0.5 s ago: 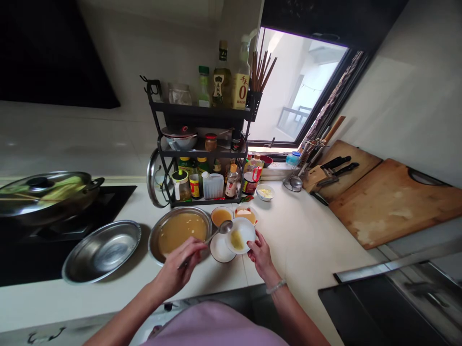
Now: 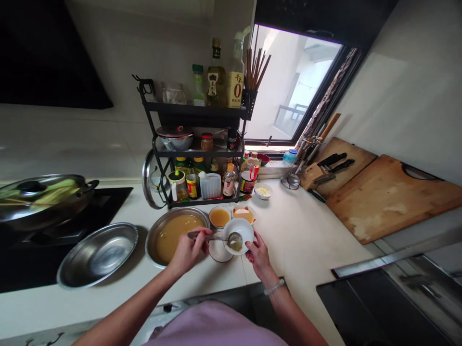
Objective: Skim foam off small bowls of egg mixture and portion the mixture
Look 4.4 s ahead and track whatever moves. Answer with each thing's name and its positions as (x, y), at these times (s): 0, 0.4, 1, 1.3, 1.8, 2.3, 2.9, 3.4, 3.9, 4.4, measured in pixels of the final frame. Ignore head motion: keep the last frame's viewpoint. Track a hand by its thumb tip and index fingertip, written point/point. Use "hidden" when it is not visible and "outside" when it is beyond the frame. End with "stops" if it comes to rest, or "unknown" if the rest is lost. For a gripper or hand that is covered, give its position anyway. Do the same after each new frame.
small steel ladle: (217, 238) (205, 234) (158, 241) (169, 243) (216, 243) (221, 241) (208, 234) (171, 235) (150, 246) (154, 240)
plain white bowl with foam: (238, 235) (240, 234) (241, 232) (239, 233) (238, 234) (235, 237) (237, 237) (243, 238) (251, 243) (251, 243)
left hand: (206, 233)/(212, 237) (189, 227)/(193, 229) (146, 246)/(151, 243) (160, 255)/(168, 248) (208, 257)/(218, 253) (217, 244)/(223, 246) (191, 226)/(194, 226) (149, 236)/(153, 233) (137, 248)/(141, 244) (150, 251)/(156, 245)
right hand: (246, 241)/(249, 230) (249, 240)/(251, 231) (248, 238)/(251, 228) (247, 240)/(252, 226) (247, 241)/(253, 227) (243, 242)/(250, 229) (247, 242)/(250, 232) (252, 244)/(254, 235) (258, 249)/(260, 244) (258, 249)/(259, 249)

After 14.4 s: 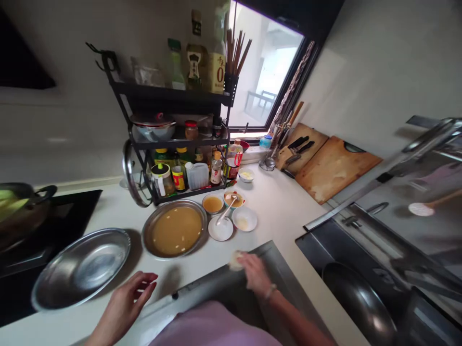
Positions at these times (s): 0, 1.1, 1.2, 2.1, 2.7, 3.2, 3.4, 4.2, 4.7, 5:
small steel ladle: (227, 210) (243, 200) (249, 200) (236, 203) (227, 208) (246, 206) (251, 203) (222, 212) (239, 200) (246, 205)
beige dishcloth: (238, 261) (288, 233) stops
left hand: (160, 284)/(160, 281) (175, 278)/(171, 277) (169, 272)/(165, 271) (157, 249)/(149, 253) (155, 250)/(148, 243) stops
right hand: (244, 267)/(236, 258) (248, 200)/(245, 200) (257, 198)/(254, 199) (247, 201)/(246, 202) (232, 219)/(227, 213) (252, 204)/(252, 204) (261, 199)/(260, 202) (232, 210)/(230, 209) (247, 208)/(243, 203) (253, 205)/(252, 204)

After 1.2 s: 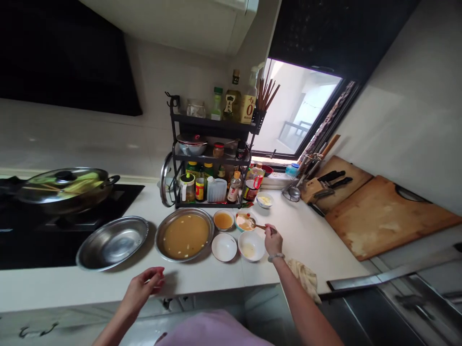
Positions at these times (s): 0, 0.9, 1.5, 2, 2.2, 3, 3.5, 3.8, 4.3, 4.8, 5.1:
small steel ladle: (260, 227) (244, 225) (233, 227) (255, 231) (262, 230) (228, 230) (248, 223) (256, 231) (262, 230) (242, 227) (220, 229)
left hand: (166, 271)/(164, 270) (164, 246)/(158, 248) (163, 246)/(161, 239) stops
right hand: (268, 226)/(265, 226) (254, 225)/(254, 226) (233, 238)/(230, 231) (261, 231)/(261, 232) (271, 228)/(271, 232) (236, 229)/(236, 229) (252, 232)/(250, 226) (261, 232)/(261, 231) (272, 229)/(272, 233) (250, 224)/(250, 226) (226, 235)/(223, 231)

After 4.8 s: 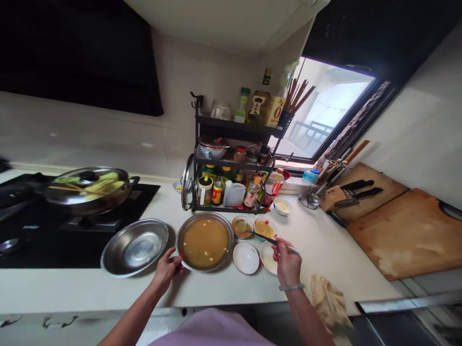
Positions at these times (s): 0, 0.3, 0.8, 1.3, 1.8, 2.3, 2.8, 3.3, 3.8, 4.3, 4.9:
small steel ladle: (266, 238) (243, 240) (280, 239) (284, 241) (268, 235) (253, 236) (279, 243) (282, 238) (250, 239) (277, 237) (284, 240)
right hand: (279, 239)/(276, 239) (254, 249)/(249, 244) (286, 243)/(285, 240) (296, 241)/(295, 244) (282, 237)/(280, 237) (263, 249)/(258, 242) (287, 243)/(285, 243) (293, 238)/(293, 241) (262, 243)/(258, 240) (282, 244)/(279, 240) (296, 241)/(295, 243)

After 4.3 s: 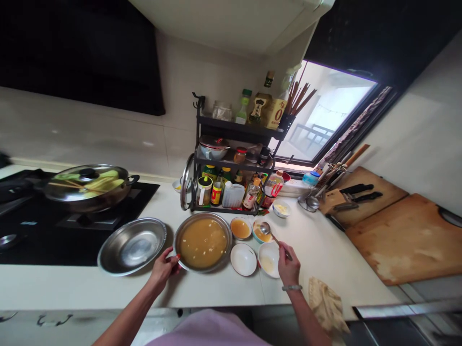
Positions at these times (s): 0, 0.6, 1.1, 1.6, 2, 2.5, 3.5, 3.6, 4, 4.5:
small steel ladle: (275, 239) (282, 242) (259, 238) (262, 235) (277, 244) (280, 241) (278, 240) (278, 242) (281, 243) (265, 238)
right hand: (281, 246)/(278, 242) (294, 243)/(293, 246) (272, 240)/(269, 240) (269, 249)/(266, 242) (286, 246)/(285, 246) (290, 241)/(290, 243) (283, 245)/(282, 242) (284, 245)/(284, 243) (292, 243)/(292, 245) (278, 240)/(277, 239)

